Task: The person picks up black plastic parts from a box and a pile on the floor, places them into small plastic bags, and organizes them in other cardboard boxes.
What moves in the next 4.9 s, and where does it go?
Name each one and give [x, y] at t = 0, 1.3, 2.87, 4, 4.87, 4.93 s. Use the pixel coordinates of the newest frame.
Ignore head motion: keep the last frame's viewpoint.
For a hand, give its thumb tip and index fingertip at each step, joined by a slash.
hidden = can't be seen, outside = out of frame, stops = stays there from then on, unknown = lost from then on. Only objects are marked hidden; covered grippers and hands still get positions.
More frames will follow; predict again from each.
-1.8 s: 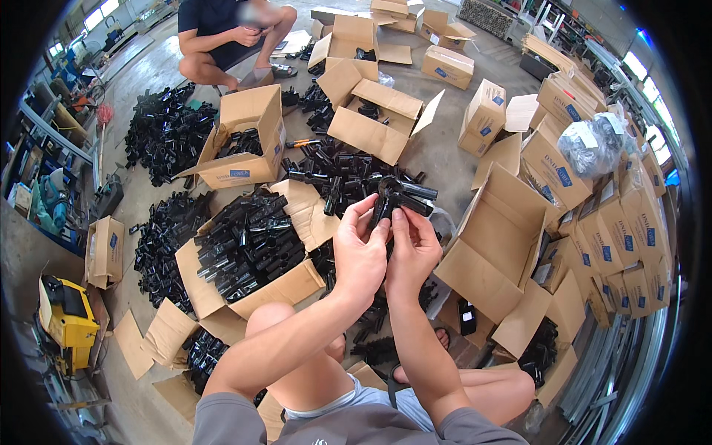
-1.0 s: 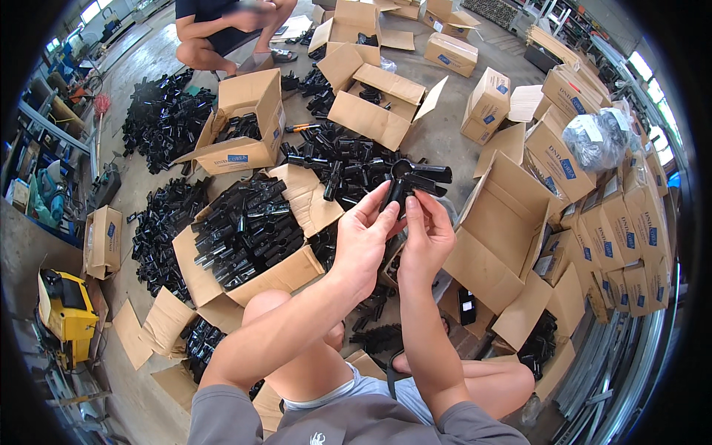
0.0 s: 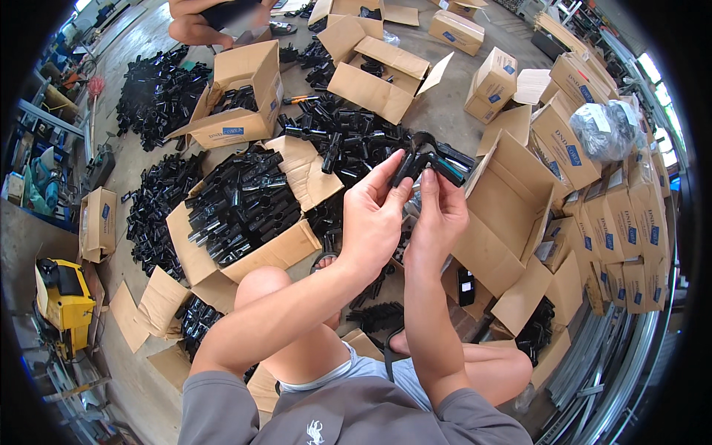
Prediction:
black pipe joint connector: [428, 158] [435, 168] [443, 193] hidden hidden hidden
left hand: [410, 180]/[404, 153] [412, 193]/[409, 162] [421, 207]/[418, 180] [442, 204]/[439, 214] [423, 213]/[416, 209] [416, 210]/[410, 205]
right hand: [428, 175]/[429, 167] [429, 182]/[430, 176] [439, 202]/[433, 196] [436, 297]/[423, 299] [359, 288]/[360, 285] [360, 289]/[361, 285]

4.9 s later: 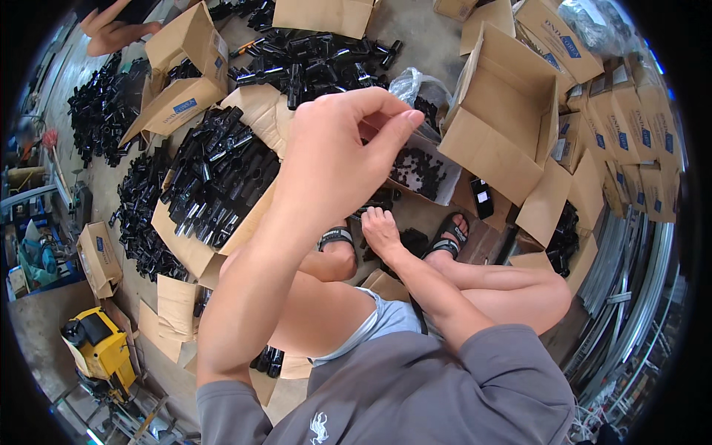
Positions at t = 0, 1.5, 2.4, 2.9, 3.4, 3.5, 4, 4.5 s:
black pipe joint connector: hidden [425, 211] [415, 197] [434, 160] [442, 164] [447, 162] [452, 163] [463, 148]
left hand: [410, 121]/[400, 117] [394, 127]/[399, 130] [406, 179]/[430, 143] [437, 185]/[430, 132] [432, 195]/[424, 167] [439, 191]/[431, 167] [443, 196]/[437, 164] [457, 180]/[449, 150]
right hand: [368, 224]/[368, 220] [427, 222]/[431, 213] [403, 207]/[400, 188] [442, 177]/[436, 152] [458, 165]/[448, 152] [457, 166]/[452, 153] [457, 164]/[459, 154] [466, 152]/[463, 148]

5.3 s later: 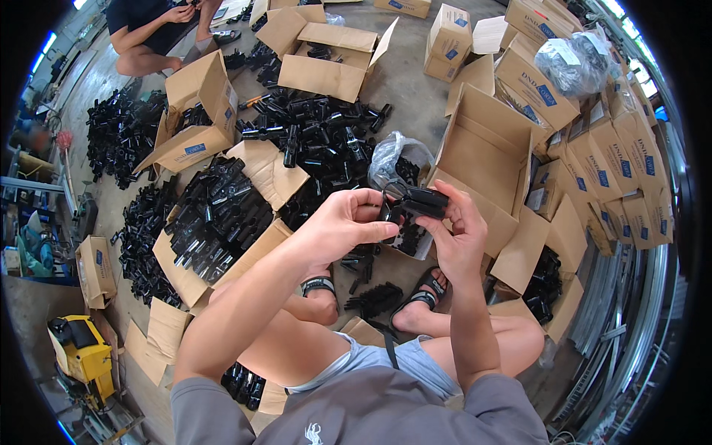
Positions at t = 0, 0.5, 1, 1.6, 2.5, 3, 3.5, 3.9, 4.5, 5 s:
black pipe joint connector: [408, 201] [383, 181] [334, 138] [313, 138] [347, 137] [366, 149] [298, 132] [302, 129] [281, 129] [282, 134]
left hand: [395, 229]/[399, 208] [374, 215]/[376, 186] [327, 177]/[321, 143] [307, 169]/[294, 144] [338, 168]/[324, 140] [357, 181]/[343, 147] [296, 165]/[282, 137] [296, 166]/[281, 137] [278, 162]/[270, 135] [275, 169]/[265, 139]
right hand: [417, 220]/[439, 182] [461, 181]/[453, 168] [406, 169]/[405, 169] [394, 170]/[398, 167] [421, 182]/[427, 183] [455, 166]/[450, 158] [409, 202]/[402, 197] [327, 249]/[325, 237] [330, 249]/[328, 230] [325, 246]/[325, 232]

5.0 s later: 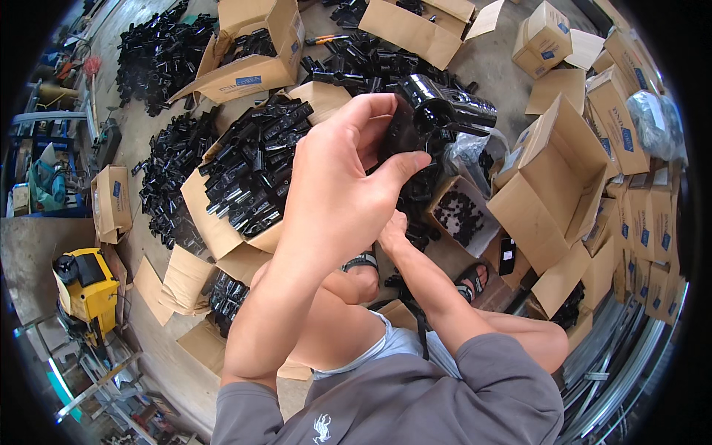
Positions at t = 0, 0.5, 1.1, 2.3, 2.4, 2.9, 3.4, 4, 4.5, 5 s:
black pipe joint connector: [434, 111] [433, 112] [424, 111] [436, 125] [452, 135] [494, 168] [493, 175] [509, 179] [507, 200] [487, 160]
small black nut: hidden hidden hidden [448, 192] [519, 176] [530, 163] [528, 169] hidden hidden hidden
left hand: [414, 156]/[402, 108] [423, 160]/[409, 107] [410, 155]/[399, 108] [416, 169]/[408, 118] [427, 175]/[423, 121] [469, 207]/[471, 151] [475, 214]/[476, 162] [493, 233]/[503, 150] [508, 221]/[503, 170] [473, 149]/[472, 124]
right hand: [379, 214]/[380, 199] [382, 210]/[383, 204] [392, 222]/[393, 226] [452, 196]/[454, 187] [520, 185]/[519, 177] [539, 179]/[541, 165] [538, 187]/[543, 170] [521, 202]/[553, 166] [508, 208]/[555, 140] [487, 194]/[487, 194]

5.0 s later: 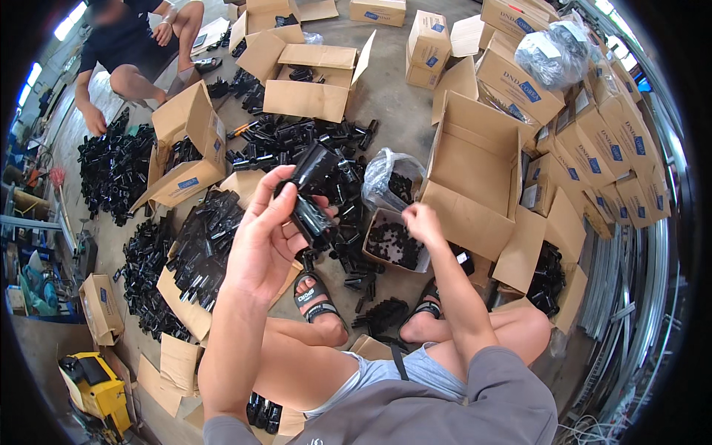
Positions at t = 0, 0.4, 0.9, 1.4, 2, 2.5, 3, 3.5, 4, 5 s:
black pipe joint connector: [310, 189] [305, 182] [302, 179] [305, 179] [311, 176] [306, 179] [307, 172] [308, 162] [305, 161] [327, 159]
small black bolt: hidden hidden hidden hidden [337, 167] [339, 172] [328, 163] [322, 168] [314, 169] hidden
left hand: [287, 188]/[293, 170] [281, 178]/[287, 170] [287, 177]/[287, 167] [292, 174]/[290, 163] [297, 179]/[288, 161] [291, 182]/[285, 159] [293, 181]/[282, 154] [296, 181]/[281, 153] [295, 181]/[280, 153] [322, 192]/[301, 157]
right hand: [405, 214]/[407, 213] [388, 233]/[384, 227] [385, 242]/[383, 241] [383, 226]/[385, 230] [346, 177]/[350, 166] [351, 177]/[354, 172] [335, 177]/[340, 162] [323, 176]/[334, 163] [320, 180]/[327, 160] [343, 177]/[336, 165]

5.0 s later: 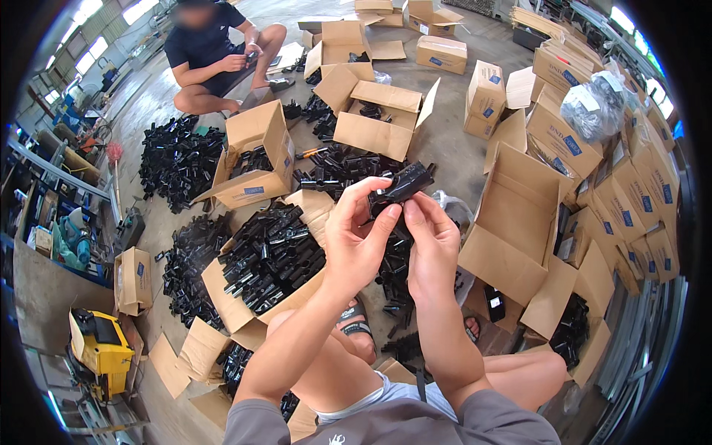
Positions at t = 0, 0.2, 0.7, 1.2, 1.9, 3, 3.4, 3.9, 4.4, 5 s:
black pipe joint connector: [402, 187] [406, 188] [407, 191] [412, 196] [412, 197] [428, 229] [435, 228] [437, 224] [435, 224] hidden
left hand: [395, 211]/[384, 181] [400, 212]/[390, 182] [400, 213]/[392, 182] [406, 216]/[400, 186] [406, 215]/[402, 186] [425, 247]/[417, 202] [425, 254]/[426, 239] [430, 250]/[429, 238] [426, 246]/[427, 239] [381, 234]/[377, 210]
right hand: [411, 203]/[407, 193] [412, 204]/[408, 193] [413, 205]/[411, 195] [418, 208]/[414, 201] [419, 209]/[420, 201] [439, 234]/[440, 215] [451, 228]/[451, 214] [454, 224]/[454, 209] [455, 224]/[455, 208] [441, 219]/[442, 221]

